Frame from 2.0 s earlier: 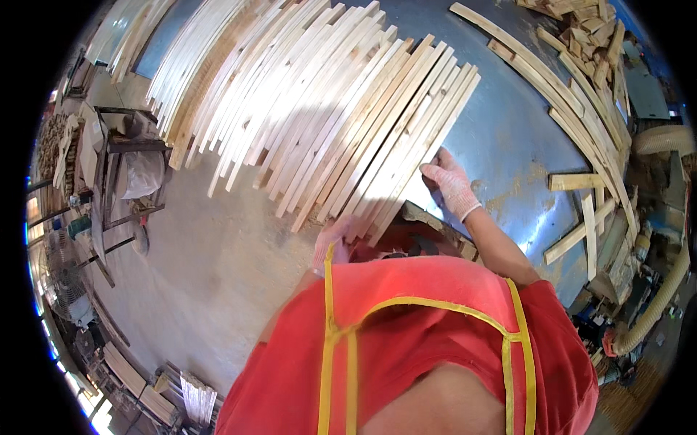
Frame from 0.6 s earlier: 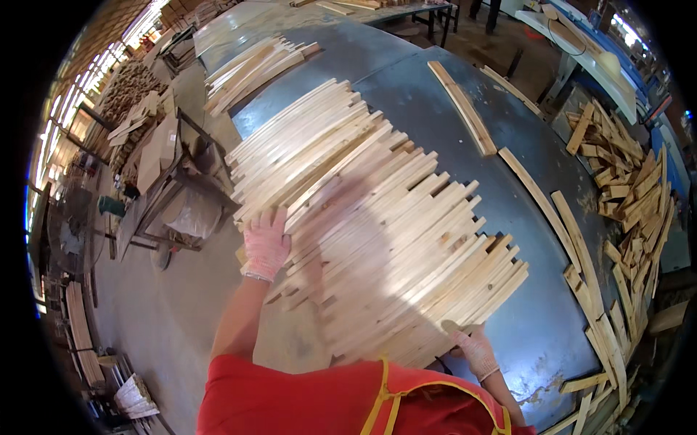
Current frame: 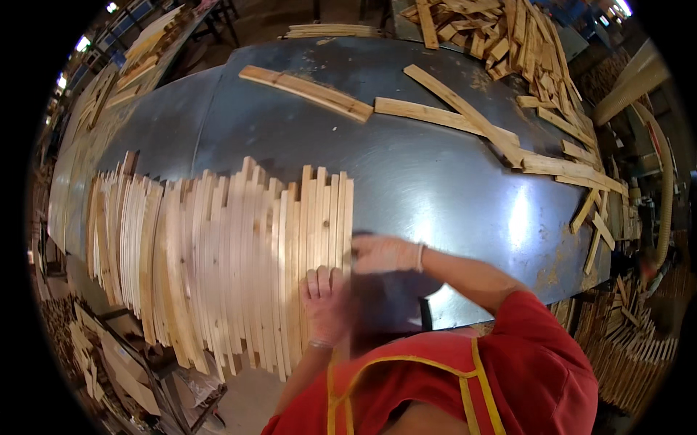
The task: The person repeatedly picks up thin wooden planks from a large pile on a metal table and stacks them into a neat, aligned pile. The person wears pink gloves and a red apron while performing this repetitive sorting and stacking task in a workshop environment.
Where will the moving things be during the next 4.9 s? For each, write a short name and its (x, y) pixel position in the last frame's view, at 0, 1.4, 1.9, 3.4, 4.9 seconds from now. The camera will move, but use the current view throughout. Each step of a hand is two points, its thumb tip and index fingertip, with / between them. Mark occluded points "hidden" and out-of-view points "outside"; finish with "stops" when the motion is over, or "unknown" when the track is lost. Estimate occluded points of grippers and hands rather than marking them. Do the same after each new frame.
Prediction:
bunch of long wooden planks: hidden (386, 248) (505, 194) hidden hidden
short wooden plank: hidden hidden hidden (460, 174) (434, 192)
pair of wooden planks: (306, 92) (306, 92) (306, 92) (483, 246) hidden
left hand: (357, 301)/(336, 270) (363, 280)/(341, 251) (369, 283)/(351, 253) (449, 276)/(426, 247) (373, 318)/(355, 300)
right hand: (357, 258)/(356, 246) (377, 293)/(383, 265) (383, 168)/(383, 149) (471, 263)/(484, 245) (446, 250)/(449, 229)

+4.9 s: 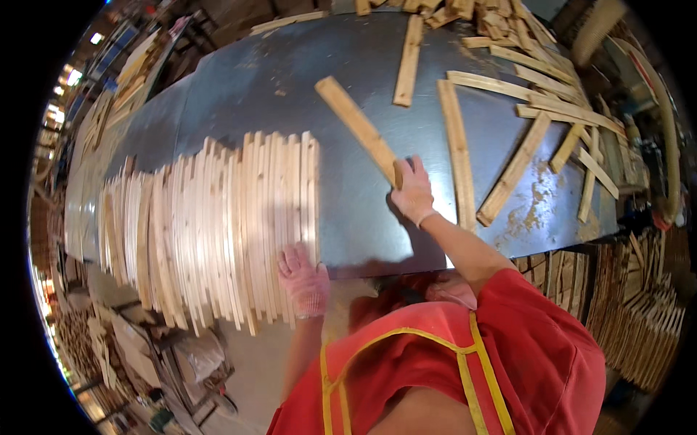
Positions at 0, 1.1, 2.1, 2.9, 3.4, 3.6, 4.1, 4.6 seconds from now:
short wooden plank: (362, 130) (512, 99) (551, 105) stops
bunch of thin wooden planks: hidden (406, 73) (344, 219) (331, 219) (331, 219) (331, 219) hidden hidden
flat wooden plank: (457, 152) (457, 152) (457, 152) (454, 150) (439, 163) (394, 193) hidden hidden
knotty wooden plank: (514, 169) (514, 169) (514, 169) (511, 172) (463, 176) (399, 185) hidden hidden
bunch of three wooden planks: hidden hidden hidden hidden hidden hidden (549, 103) (535, 102)
left hand: (322, 263)/(300, 242) (409, 111)/(394, 101) (348, 291)/(348, 277) (472, 218)/(460, 187) (426, 230)/(412, 210) (396, 260)/(379, 250) (357, 254)/(346, 227) (447, 212)/(444, 180)
right hand: (392, 189)/(392, 169) (523, 115)/(514, 98) (358, 215)/(353, 214) (527, 144)/(532, 147) (462, 155)/(460, 145) (393, 195)/(390, 181) (466, 148)/(463, 133) (557, 116)/(552, 99)

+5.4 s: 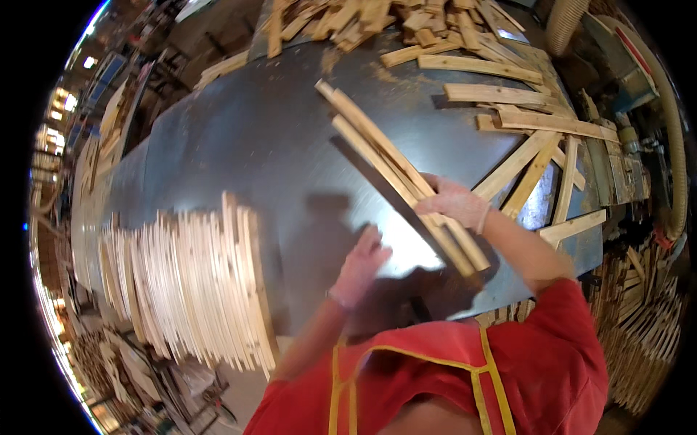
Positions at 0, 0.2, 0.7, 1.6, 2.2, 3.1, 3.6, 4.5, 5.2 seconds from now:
bunch of three wooden planks: (403, 179) (345, 228) (280, 276) (276, 236) (276, 236) hidden hidden hidden hidden
short pale plank: (573, 226) (573, 226) (573, 226) (566, 224) (546, 121) hidden hidden hidden hidden
long narrow plank: (567, 179) (567, 179) (567, 179) (567, 179) (534, 207) hidden hidden hidden hidden
pair of long wooden planks: hidden hidden (494, 121) (494, 121) (438, 186) (272, 284) (272, 284) hidden hidden
bunch of flat wooden planks: hidden hidden hidden hidden hidden (381, 252) (355, 231) (388, 275) hidden
pair of flat wooden planks: hidden hidden hidden hidden hidden hidden hidden (480, 151) (466, 140)
left hand: (384, 252)/(378, 231) (350, 238)/(348, 218) (291, 315)/(279, 302) (423, 172)/(424, 138) (415, 220)/(418, 206) (322, 310)/(300, 287) (367, 297)/(329, 271) (302, 328)/(280, 310) (355, 306)/(338, 280)
right hand: (416, 209)/(411, 179) (347, 258)/(346, 234) (284, 296)/(298, 275) (562, 213)/(574, 218) (532, 200)/(541, 193) (376, 266)/(393, 237) (372, 241)/(383, 214) (400, 315)/(406, 289) (485, 141)/(477, 118)

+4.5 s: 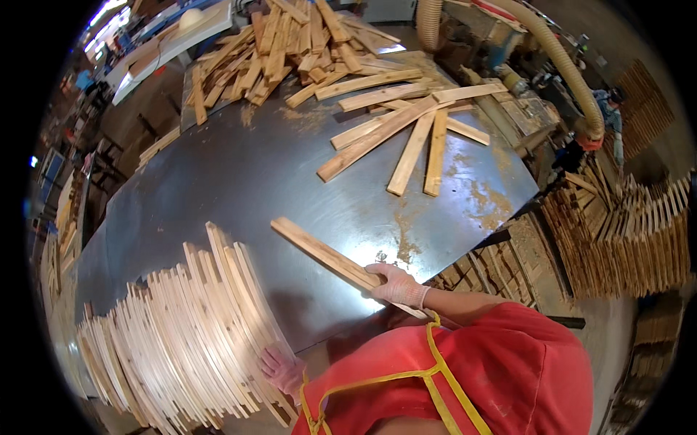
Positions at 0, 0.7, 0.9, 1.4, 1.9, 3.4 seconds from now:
pair of flat wooden planks: (376, 136) (372, 145) (329, 149) (321, 263) hidden hidden
thick bundle of pale planks: hidden hidden hidden (263, 316) (274, 300) (267, 306)
left hand: (291, 361)/(264, 348) (328, 312)/(303, 291) (337, 301)/(313, 282) (295, 398)/(275, 407) (314, 384)/(309, 375) (235, 341)/(229, 327)
right hand: (368, 296)/(365, 275) (386, 137)/(373, 123) (353, 158)/(340, 138) (321, 279)/(316, 266) (281, 279)/(282, 259) (299, 304)/(289, 280)

